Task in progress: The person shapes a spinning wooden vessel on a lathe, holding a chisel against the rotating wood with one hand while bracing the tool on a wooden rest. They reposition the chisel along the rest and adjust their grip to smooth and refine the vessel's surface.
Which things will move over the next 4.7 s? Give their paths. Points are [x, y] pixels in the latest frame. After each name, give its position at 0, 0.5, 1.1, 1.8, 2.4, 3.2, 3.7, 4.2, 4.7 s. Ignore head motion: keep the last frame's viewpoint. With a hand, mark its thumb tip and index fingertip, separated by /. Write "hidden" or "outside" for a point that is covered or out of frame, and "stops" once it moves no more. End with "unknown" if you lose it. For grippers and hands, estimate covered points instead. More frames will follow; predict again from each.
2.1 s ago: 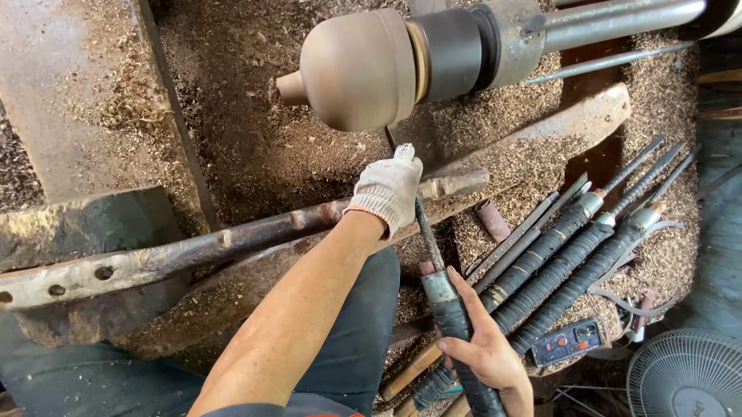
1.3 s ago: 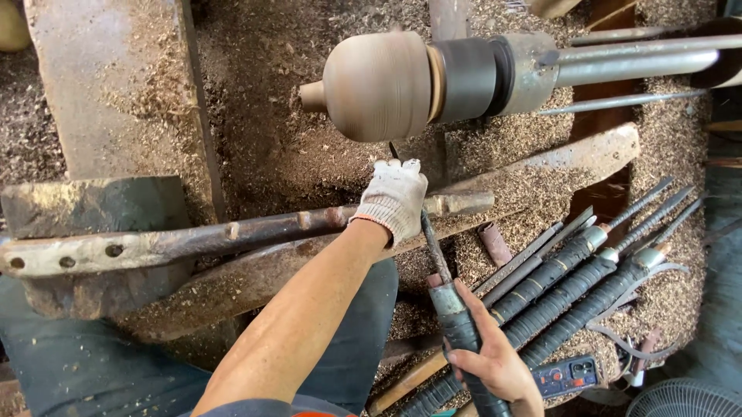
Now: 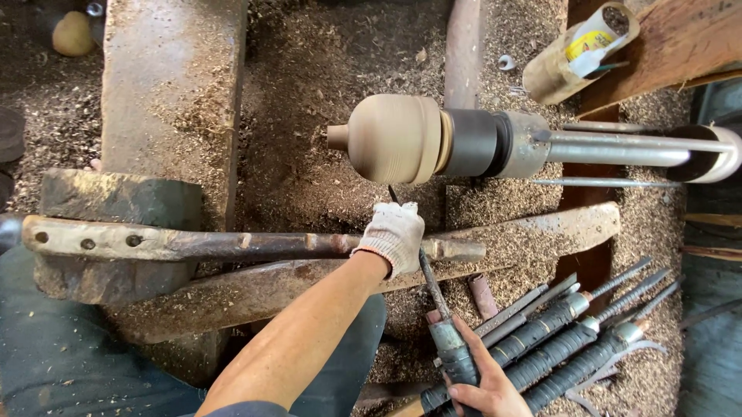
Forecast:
long chisel with black wrapped handle: [444, 331] [427, 340] [440, 336] [448, 338] [428, 342] [424, 335] [446, 336] [432, 338] [417, 342]
left hand: [407, 257]/[397, 237] [406, 263]/[407, 238] [409, 258]/[405, 235] [415, 257]/[409, 235] [405, 254]/[414, 236] [402, 251]/[407, 234] [411, 252]/[405, 232] [410, 254]/[409, 235] [406, 248]/[410, 237]
right hand: [449, 395]/[452, 317] [421, 402]/[440, 329] [442, 400]/[450, 324] [450, 403]/[456, 325] [422, 399]/[442, 327] [415, 397]/[432, 324] [449, 401]/[453, 322] [426, 402]/[440, 326] [404, 405]/[429, 336]

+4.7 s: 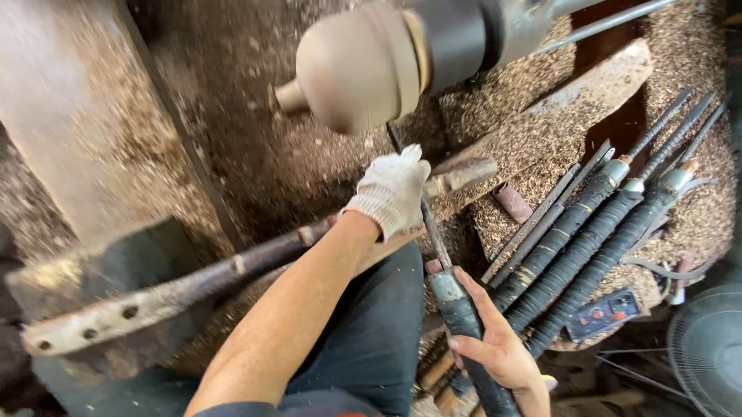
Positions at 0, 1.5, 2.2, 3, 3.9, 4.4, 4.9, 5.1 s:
long chisel with black wrapped handle: [445, 285] [464, 272] [456, 273] [439, 280] [463, 270] [446, 279] [467, 277] [455, 276]
left hand: [404, 197]/[404, 184] [391, 187]/[405, 167] [402, 204]/[397, 184] [400, 205]/[399, 182] [411, 203]/[395, 181] [402, 201]/[401, 181] [397, 183]/[411, 155] [401, 183]/[406, 167]
right hand: [450, 347]/[456, 274] [491, 347]/[482, 266] [478, 353]/[471, 268] [449, 361]/[459, 280] [492, 347]/[483, 268] [463, 359]/[465, 277] [489, 359]/[489, 278] [477, 364]/[479, 282]

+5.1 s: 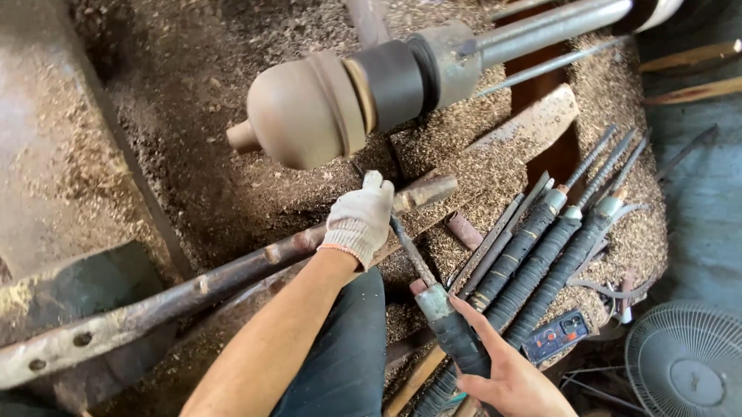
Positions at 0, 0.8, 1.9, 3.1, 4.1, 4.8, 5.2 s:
long chisel with black wrapped handle: [434, 301] [439, 297] [418, 304] [419, 290] [415, 291] [422, 294] [415, 299]
right hand: [459, 388]/[456, 305] [466, 379]/[454, 293] [430, 393]/[436, 307] [448, 376]/[438, 288] [443, 375]/[433, 288] [455, 381]/[440, 291] [436, 383]/[438, 302]

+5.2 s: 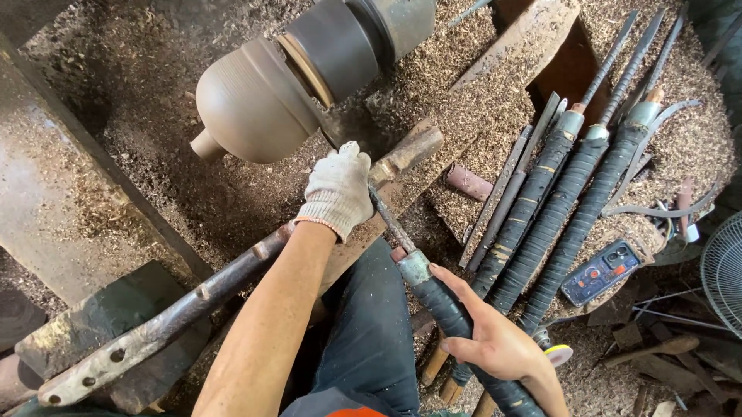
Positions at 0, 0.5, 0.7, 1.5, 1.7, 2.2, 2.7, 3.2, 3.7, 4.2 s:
long chisel with black wrapped handle: [414, 268] [417, 266] [424, 259] [430, 259] [426, 260] [421, 264] [439, 254] [443, 252] [434, 259] [431, 261]
left hand: [358, 201]/[357, 176] [360, 197]/[358, 179] [362, 198]/[356, 183] [365, 203]/[354, 186] [364, 204]/[356, 183] [363, 204]/[359, 181] [368, 199]/[362, 187] [376, 200]/[365, 189] stops
right hand: [450, 346]/[434, 266] [448, 345]/[432, 262] [467, 336]/[444, 257] [468, 336]/[449, 254] [464, 341]/[445, 256] [447, 341]/[441, 258] [481, 324]/[458, 246] [495, 326]/[469, 252] [473, 338]/[458, 258] [465, 343]/[453, 261]

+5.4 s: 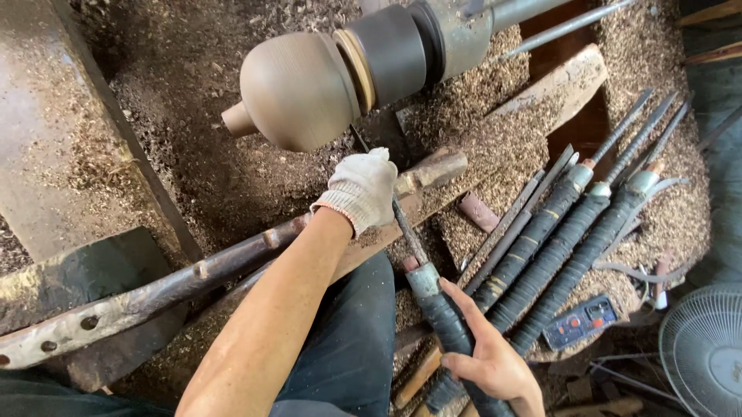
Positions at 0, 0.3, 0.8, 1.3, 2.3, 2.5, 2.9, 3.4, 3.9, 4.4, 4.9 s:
long chisel with black wrapped handle: [423, 280] [421, 283] [444, 309] [530, 327] [520, 270] [502, 281] [460, 303] [448, 294] [454, 267] [447, 273] [438, 279]
wooden tool rest bar with holes: [230, 258] [230, 258] [230, 258] [209, 263] stops
left hand: [376, 211]/[369, 190] [376, 211]/[372, 190] [382, 209]/[392, 164] [276, 254]/[242, 220] [273, 198]/[230, 138] [298, 148]/[250, 50] [325, 115]/[288, 18] [356, 211]/[382, 169] [369, 214]/[364, 195] [372, 208]/[363, 188] [375, 205]/[368, 186]
right hand: [445, 365]/[440, 279] [439, 367]/[439, 283] [459, 383]/[466, 303] [535, 370]/[530, 340] [526, 328]/[532, 276] [516, 295]/[511, 275] [481, 322]/[473, 306] [476, 342]/[469, 283] [501, 329]/[466, 256] [486, 339]/[465, 264] [469, 349]/[455, 275]

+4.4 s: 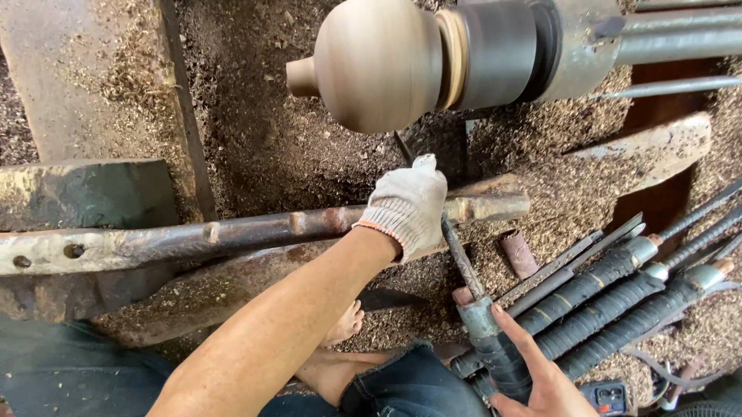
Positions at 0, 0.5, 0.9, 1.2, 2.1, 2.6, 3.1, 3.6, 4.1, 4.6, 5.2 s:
long chisel with black wrapped handle: [478, 315] [466, 319] [462, 320] [472, 318] [477, 314] [454, 315] [454, 316] [479, 313] [495, 313] [477, 315] [480, 339]
left hand: [424, 222]/[419, 198] [427, 221]/[424, 198] [428, 221]/[428, 186] [428, 220]/[425, 193] [431, 222]/[425, 194] [423, 224]/[431, 188] [418, 225]/[415, 208] [430, 222]/[423, 208] [434, 226]/[425, 213] [435, 222]/[428, 209] [434, 232]/[442, 176]
right hand: [492, 394]/[493, 309] [474, 400]/[481, 318] [460, 394]/[475, 318] [484, 395]/[486, 313] [489, 392]/[490, 312] [453, 391]/[466, 320] [453, 397]/[463, 313] [495, 394]/[486, 312] [521, 392]/[504, 311] [488, 398]/[485, 318] outside/[506, 330]

